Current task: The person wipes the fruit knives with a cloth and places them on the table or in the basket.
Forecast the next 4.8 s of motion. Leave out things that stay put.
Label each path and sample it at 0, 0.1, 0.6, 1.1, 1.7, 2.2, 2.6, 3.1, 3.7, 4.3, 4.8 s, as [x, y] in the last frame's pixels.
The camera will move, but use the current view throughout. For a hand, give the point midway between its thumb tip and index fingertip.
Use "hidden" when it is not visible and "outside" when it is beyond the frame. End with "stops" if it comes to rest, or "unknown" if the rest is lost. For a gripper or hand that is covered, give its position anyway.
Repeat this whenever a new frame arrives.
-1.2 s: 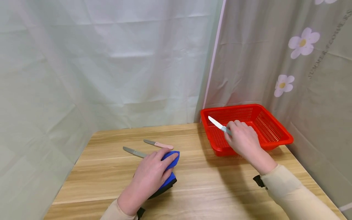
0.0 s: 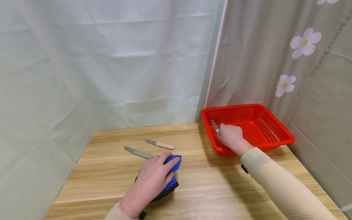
fruit knife with light blue handle: [218, 131] [218, 132] [217, 135] [216, 136] stops
blue cloth with black edge: [169, 178] [170, 178] [170, 179] [171, 180] [170, 181] [169, 181] [167, 180] [162, 178] [155, 177] [149, 177] [145, 177]
left hand: [172, 166] [172, 166] [173, 168] [174, 169] [173, 170] [171, 170] [169, 170] [163, 168] [156, 165] [149, 165] [145, 166]
right hand: [216, 135] [216, 137] [215, 140] [215, 143] [214, 144] [215, 143] [212, 129] [204, 126] [189, 133] [174, 143] [164, 150]

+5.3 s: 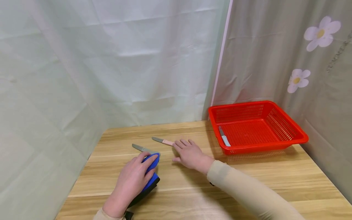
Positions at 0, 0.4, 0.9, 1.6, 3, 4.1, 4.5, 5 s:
fruit knife with pink handle: [165, 142] [166, 142] [171, 144] [181, 149] [188, 152] [190, 151] [192, 150] [197, 148]
blue cloth with black edge: [151, 174] [151, 175] [152, 175] [153, 175] [156, 175] [160, 172] [164, 167] [172, 160]
left hand: [150, 164] [151, 164] [152, 164] [154, 163] [155, 164] [159, 160] [164, 155] [173, 147]
right hand: [167, 153] [168, 155] [174, 159] [186, 166] [185, 156] [187, 153] [188, 152] [193, 150]

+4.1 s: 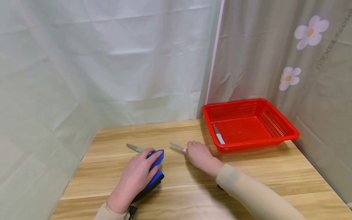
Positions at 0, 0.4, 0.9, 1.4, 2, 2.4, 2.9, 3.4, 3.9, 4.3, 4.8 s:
fruit knife with pink handle: [185, 150] [187, 148] [192, 146] [195, 145] [197, 147] [197, 149] [197, 149] [198, 148] [199, 147] [199, 144] [199, 141]
blue cloth with black edge: [155, 171] [160, 166] [167, 159] [177, 159] [181, 162] [182, 164] [177, 161] [172, 158] [169, 157] [166, 154] [166, 154]
left hand: [155, 159] [159, 154] [168, 146] [177, 147] [184, 153] [185, 154] [180, 151] [174, 148] [170, 144] [165, 143] [166, 142]
right hand: [182, 152] [183, 151] [188, 149] [190, 147] [193, 147] [192, 148] [193, 148] [194, 148] [195, 148] [195, 146] [195, 145]

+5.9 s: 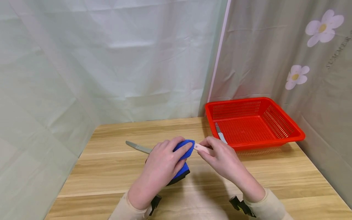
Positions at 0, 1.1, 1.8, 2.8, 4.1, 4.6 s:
blue cloth with black edge: [181, 163] [170, 157] [165, 155] [167, 156] [181, 164] [180, 163]
left hand: [184, 152] [171, 145] [165, 142] [167, 143] [183, 153] [181, 152]
right hand: [192, 150] [194, 149] [196, 148] [195, 144] [191, 151] [190, 152]

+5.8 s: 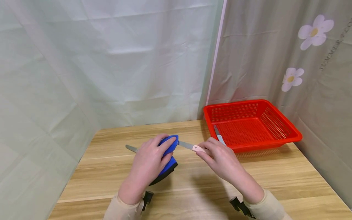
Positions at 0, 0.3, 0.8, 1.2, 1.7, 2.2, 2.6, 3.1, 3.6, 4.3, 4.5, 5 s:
fruit knife with pink handle: [195, 148] [196, 148] [196, 148] [196, 149] [196, 149] [195, 148] [195, 148] [196, 148] [196, 146] [203, 145] [210, 143] [224, 131]
blue cloth with black edge: [168, 158] [165, 158] [168, 158] [179, 163] [181, 165] [177, 162] [172, 160] [168, 158] [165, 157] [168, 159] [167, 161] [168, 166]
left hand: [168, 146] [165, 145] [168, 145] [180, 152] [182, 155] [178, 151] [173, 148] [168, 146] [165, 144] [167, 145] [166, 148] [168, 153]
right hand: [191, 153] [191, 153] [191, 153] [190, 153] [189, 153] [190, 154] [191, 153] [191, 152] [191, 152] [199, 149] [205, 147] [220, 138]

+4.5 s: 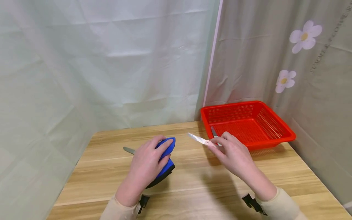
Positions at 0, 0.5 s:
fruit knife with pink handle: [207, 142] [221, 131]
right hand: [203, 146] [218, 138]

